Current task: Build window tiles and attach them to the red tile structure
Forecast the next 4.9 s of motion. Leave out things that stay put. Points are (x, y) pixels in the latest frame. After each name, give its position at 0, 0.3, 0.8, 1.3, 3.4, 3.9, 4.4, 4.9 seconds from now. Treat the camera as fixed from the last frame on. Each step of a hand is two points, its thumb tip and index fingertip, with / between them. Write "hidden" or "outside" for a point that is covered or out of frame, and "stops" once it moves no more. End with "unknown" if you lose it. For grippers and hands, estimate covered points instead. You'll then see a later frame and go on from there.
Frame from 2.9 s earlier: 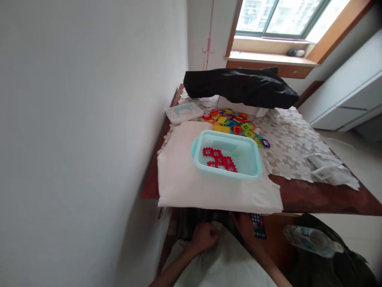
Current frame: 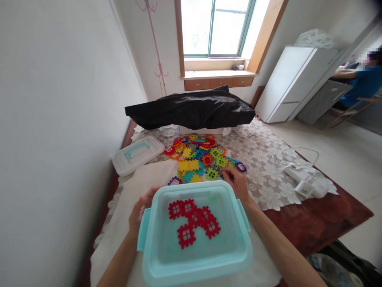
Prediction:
left hand: (147, 196)/(160, 191) (151, 203)/(161, 200) (149, 203)/(160, 197) (150, 206)/(160, 198) (162, 186)/(162, 202) (166, 159)/(170, 154) (167, 158)/(170, 150) (166, 157)/(169, 150)
right hand: (223, 172)/(221, 171) (219, 175)/(216, 174) (215, 179)/(212, 175) (214, 179)/(207, 172) (237, 180)/(221, 193) (225, 182)/(212, 189) (238, 171)/(222, 171) (229, 171)/(222, 174)

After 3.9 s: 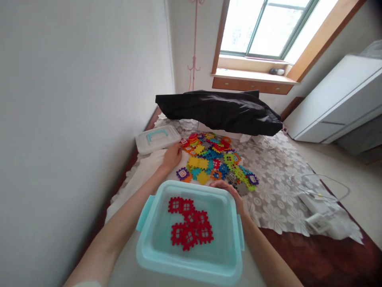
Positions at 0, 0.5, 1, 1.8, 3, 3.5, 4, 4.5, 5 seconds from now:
red gear-edged window tile: (184, 143) (186, 141) (185, 141) (184, 143) (180, 137) (189, 233) stops
left hand: (180, 149)/(184, 145) (180, 148)/(185, 142) (180, 147)/(184, 141) (185, 148)/(182, 142) (178, 136)/(177, 135) (195, 152)/(200, 151) (181, 146)/(184, 142) (182, 148)/(184, 147) (178, 150)/(183, 147)
right hand: (229, 185)/(214, 188) (244, 180)/(229, 175) (236, 177)/(228, 178) (225, 179)/(220, 184) (218, 183)/(221, 192) (218, 183)/(219, 192) unknown

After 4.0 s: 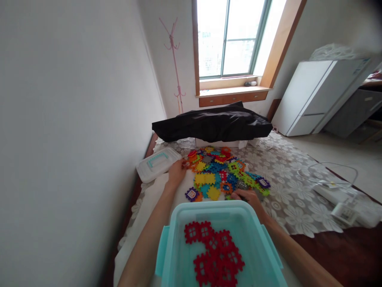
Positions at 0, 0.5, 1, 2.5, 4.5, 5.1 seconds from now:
white window insert: (185, 167) (184, 168) (185, 166) (184, 168) hidden (225, 182)
red gear-edged window tile: (193, 154) (193, 154) (190, 155) (199, 160) (237, 234) (237, 234)

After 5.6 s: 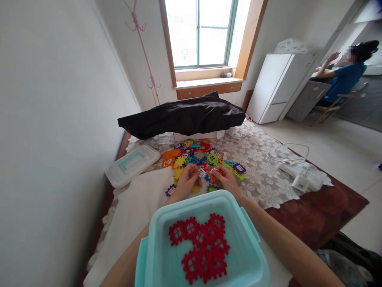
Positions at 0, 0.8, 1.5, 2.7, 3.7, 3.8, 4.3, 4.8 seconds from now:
orange square frame tile: (211, 178) (204, 170) (202, 177) (201, 170) (204, 176) (204, 176) (204, 171) (201, 168)
white window insert: (202, 172) (197, 170) hidden hidden hidden hidden (194, 173) (195, 166)
left hand: (202, 173)/(200, 172) (203, 172)/(201, 171) (206, 176)/(207, 182) (201, 170)/(204, 171) (207, 178)/(208, 177) (207, 178)/(208, 177) (204, 174)/(204, 170) (201, 171)/(199, 166)

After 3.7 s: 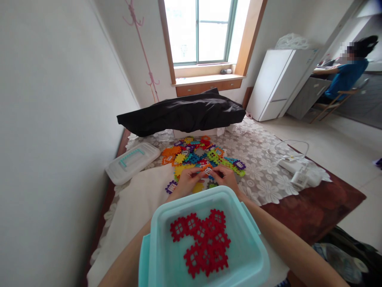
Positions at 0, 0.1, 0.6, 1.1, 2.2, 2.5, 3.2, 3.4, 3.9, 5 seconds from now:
orange square frame tile: (204, 172) (204, 172) (205, 167) (201, 164) (206, 172) (204, 167) (206, 170) (206, 170) (206, 172) (206, 169)
white window insert: (208, 171) (209, 171) (215, 166) (216, 165) (211, 171) (211, 170) (212, 167) (213, 167) (209, 172) (214, 168)
left hand: (207, 174)/(208, 174) (207, 174)/(208, 174) (204, 170)/(204, 167) (202, 168)/(199, 163) (204, 171)/(202, 167) (207, 176)/(207, 167) (203, 170)/(204, 170) stops
right hand: (210, 171)/(210, 174) (209, 171)/(209, 174) (217, 165)/(218, 169) (217, 166)/(218, 168) (213, 171)/(212, 173) (213, 171)/(211, 173) (214, 167)/(215, 170) (214, 167)/(215, 169) (210, 172)/(211, 173) (215, 167)/(219, 172)

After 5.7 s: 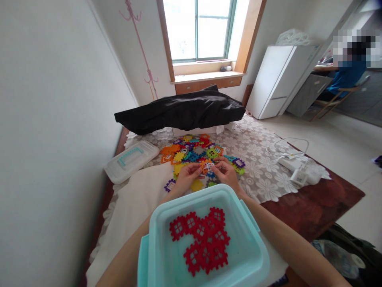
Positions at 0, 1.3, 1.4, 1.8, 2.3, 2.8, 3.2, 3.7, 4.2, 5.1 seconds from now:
right hand: (212, 167)/(214, 171) (211, 168)/(213, 172) (212, 167)/(214, 172) (210, 168)/(213, 173) (210, 169)/(212, 174) (210, 170)/(213, 175) (210, 170)/(212, 175) (208, 171)/(212, 176) (206, 173)/(211, 178) (205, 174)/(211, 179)

